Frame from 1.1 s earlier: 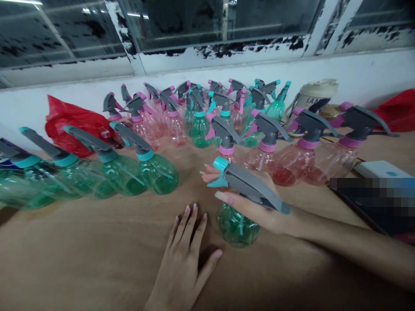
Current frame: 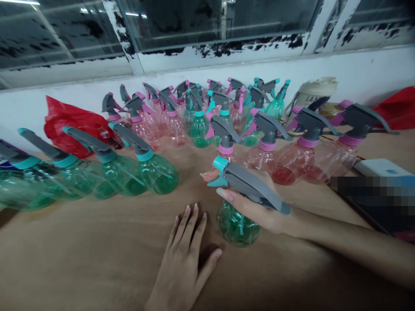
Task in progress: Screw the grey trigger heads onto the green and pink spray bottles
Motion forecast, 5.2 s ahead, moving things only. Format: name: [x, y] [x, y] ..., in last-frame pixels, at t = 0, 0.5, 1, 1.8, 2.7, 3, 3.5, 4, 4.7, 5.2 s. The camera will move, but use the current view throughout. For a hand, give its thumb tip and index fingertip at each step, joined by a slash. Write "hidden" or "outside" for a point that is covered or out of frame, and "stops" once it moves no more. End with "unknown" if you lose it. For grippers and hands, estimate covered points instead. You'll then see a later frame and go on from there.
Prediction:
green spray bottle with grey trigger: [241, 209] [241, 209] [241, 209] [239, 209] [242, 210] [246, 214] [253, 210] [194, 176] [187, 166] [187, 163]
left hand: [212, 247]/[207, 215] [213, 246]/[208, 215] [213, 246]/[207, 214] [212, 244]/[208, 215] [220, 244]/[216, 220] [234, 238]/[235, 243] [207, 230]/[214, 233] [162, 228]/[170, 223] [169, 239]/[177, 230] [191, 276]/[202, 267]
right hand: [218, 196]/[211, 187] [219, 195]/[217, 200] [220, 196]/[210, 184] [216, 197]/[209, 182] [219, 228]/[217, 187] [228, 230]/[221, 200] [245, 241]/[250, 204] [177, 198]/[201, 174] [167, 189]/[197, 152] [228, 180]/[239, 158]

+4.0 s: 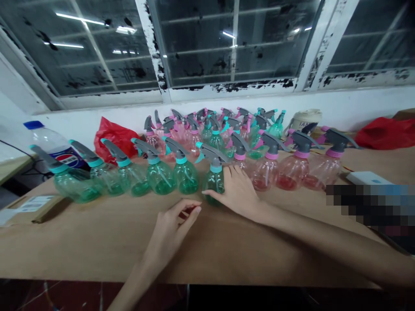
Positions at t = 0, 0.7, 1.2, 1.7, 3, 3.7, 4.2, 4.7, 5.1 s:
green spray bottle with grey trigger: [215, 177] [210, 169] stops
pink spray bottle with grey trigger: [240, 161] [240, 161] [240, 161] [240, 165] [273, 190] [285, 196] [286, 193] [284, 190] [274, 186]
left hand: [197, 209]/[202, 208] [200, 220]/[205, 216] [221, 244]/[228, 240] [239, 268]/[250, 262] [238, 259]/[246, 254] [234, 197]/[232, 186] [238, 192]/[237, 182] [232, 234]/[228, 208] [241, 237]/[234, 210]
right hand: [204, 191]/[221, 175] [198, 183]/[218, 158] [244, 178]/[251, 163] [230, 163]/[243, 156] [260, 183]/[264, 183] [267, 189]/[257, 176] [267, 188]/[260, 178] [267, 186]/[258, 176] [255, 185]/[254, 182]

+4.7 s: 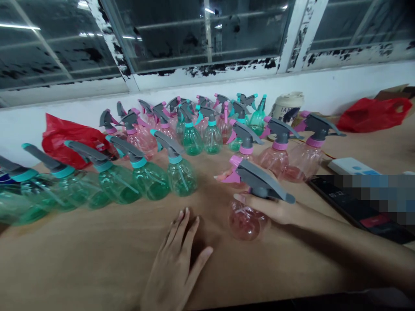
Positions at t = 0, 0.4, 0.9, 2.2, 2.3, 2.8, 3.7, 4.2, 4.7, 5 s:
pink spray bottle with grey trigger: [250, 205] [235, 202] [220, 195] [222, 195] [222, 195] stops
left hand: [204, 248]/[199, 218] [214, 250]/[207, 219] [219, 249]/[210, 220] [217, 248]/[210, 220] [217, 248]/[211, 220] [218, 249]/[211, 220] [217, 250]/[209, 219] [215, 249]/[212, 217] [211, 241]/[210, 215] [210, 240]/[209, 217]
right hand: [236, 196]/[226, 183] [218, 197]/[219, 192] [209, 193]/[205, 179] [207, 193]/[208, 189] [208, 192]/[205, 186] [215, 192]/[223, 190] [215, 195]/[203, 188] [208, 190]/[208, 187] [209, 187]/[205, 181] [210, 188]/[210, 187]

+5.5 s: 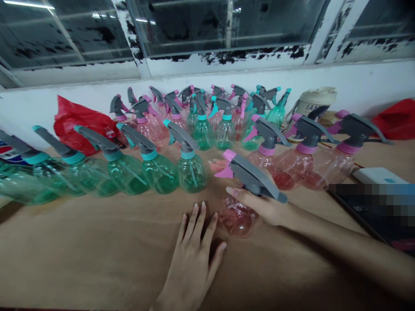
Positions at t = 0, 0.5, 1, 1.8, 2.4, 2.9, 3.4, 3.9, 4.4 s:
pink spray bottle with grey trigger: [243, 200] [243, 200] [244, 201] [243, 201] [244, 201] [245, 203] [246, 204] [236, 185] [225, 163]

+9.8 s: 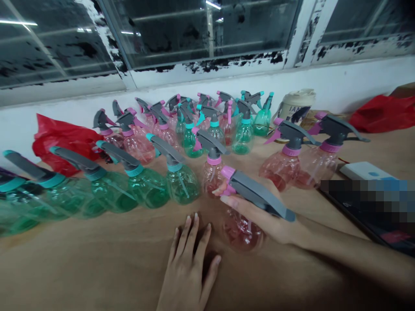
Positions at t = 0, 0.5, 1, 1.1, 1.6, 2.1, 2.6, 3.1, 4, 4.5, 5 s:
right hand: [226, 202]/[227, 204] [226, 198]/[225, 200] [227, 199]/[226, 199] [227, 199]/[228, 201] [227, 204]/[221, 192] [227, 199]/[232, 205] [227, 206]/[221, 198] [228, 202]/[231, 208] [226, 206]/[230, 212] [225, 207]/[225, 203] [225, 205]/[227, 203]

